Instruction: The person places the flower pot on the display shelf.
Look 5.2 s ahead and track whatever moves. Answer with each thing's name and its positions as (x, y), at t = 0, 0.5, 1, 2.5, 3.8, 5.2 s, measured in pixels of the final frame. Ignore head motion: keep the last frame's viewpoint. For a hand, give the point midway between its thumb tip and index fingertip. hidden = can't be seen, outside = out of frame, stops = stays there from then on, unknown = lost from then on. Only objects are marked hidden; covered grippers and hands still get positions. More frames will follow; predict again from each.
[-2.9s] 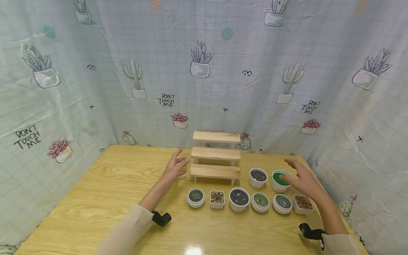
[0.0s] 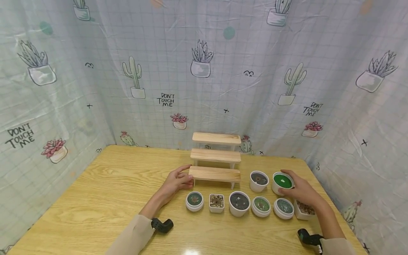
white round pot with bright green filling: (282, 183) (284, 179) (285, 176) (268, 162) (244, 141) (222, 130)
right hand: (279, 180) (280, 176) (281, 173) (265, 159) (241, 139) (220, 127)

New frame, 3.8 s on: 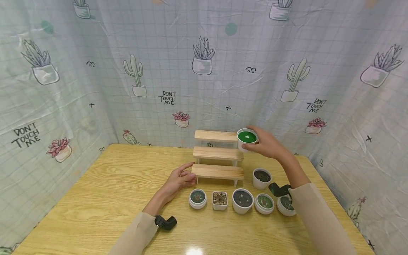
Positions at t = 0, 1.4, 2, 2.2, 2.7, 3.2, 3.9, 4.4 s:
white round pot with bright green filling: (247, 139) (225, 128) (218, 125) (216, 125) (212, 126) (211, 127) stops
right hand: (243, 137) (223, 125) (216, 123) (215, 123) (211, 123) (210, 125) stops

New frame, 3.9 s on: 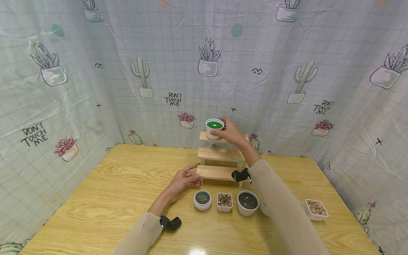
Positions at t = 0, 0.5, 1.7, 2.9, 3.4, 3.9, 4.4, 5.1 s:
right hand: (214, 126) (213, 126) (218, 127) (265, 138) (277, 157) (276, 168) (273, 172) (271, 175)

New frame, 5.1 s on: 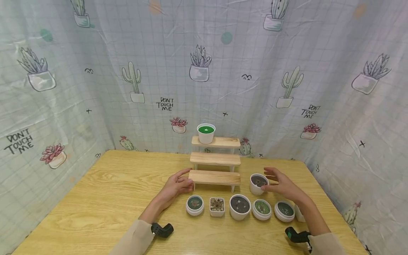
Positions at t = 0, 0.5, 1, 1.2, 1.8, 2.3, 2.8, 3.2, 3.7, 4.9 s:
white round pot with dark gray filling: (259, 184) (259, 184) (259, 184) (260, 184) (259, 184) (259, 184) (259, 184) (261, 184) (261, 181) (261, 176)

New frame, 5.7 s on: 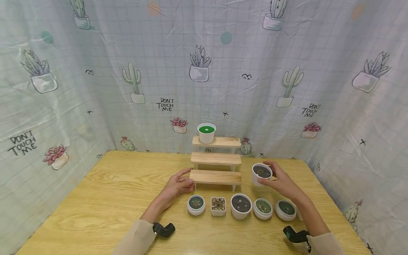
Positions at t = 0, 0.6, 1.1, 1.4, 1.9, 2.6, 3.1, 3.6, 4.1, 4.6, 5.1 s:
white round pot with dark gray filling: (262, 174) (261, 170) (258, 164) (256, 159) (249, 151) (240, 138) (237, 133) (237, 132) (234, 131) (231, 133) (230, 134)
right hand: (259, 171) (259, 166) (256, 160) (254, 156) (247, 148) (238, 135) (235, 130) (235, 129) (232, 128) (229, 129) (229, 131)

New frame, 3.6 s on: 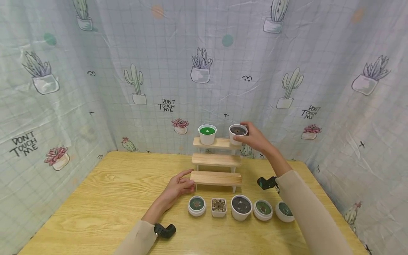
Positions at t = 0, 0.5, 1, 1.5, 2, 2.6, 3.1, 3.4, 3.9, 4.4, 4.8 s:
right hand: (236, 130) (233, 130) (230, 131) (230, 132) (230, 132) (231, 133) (239, 138) (249, 144) (268, 155) (288, 171) (294, 183)

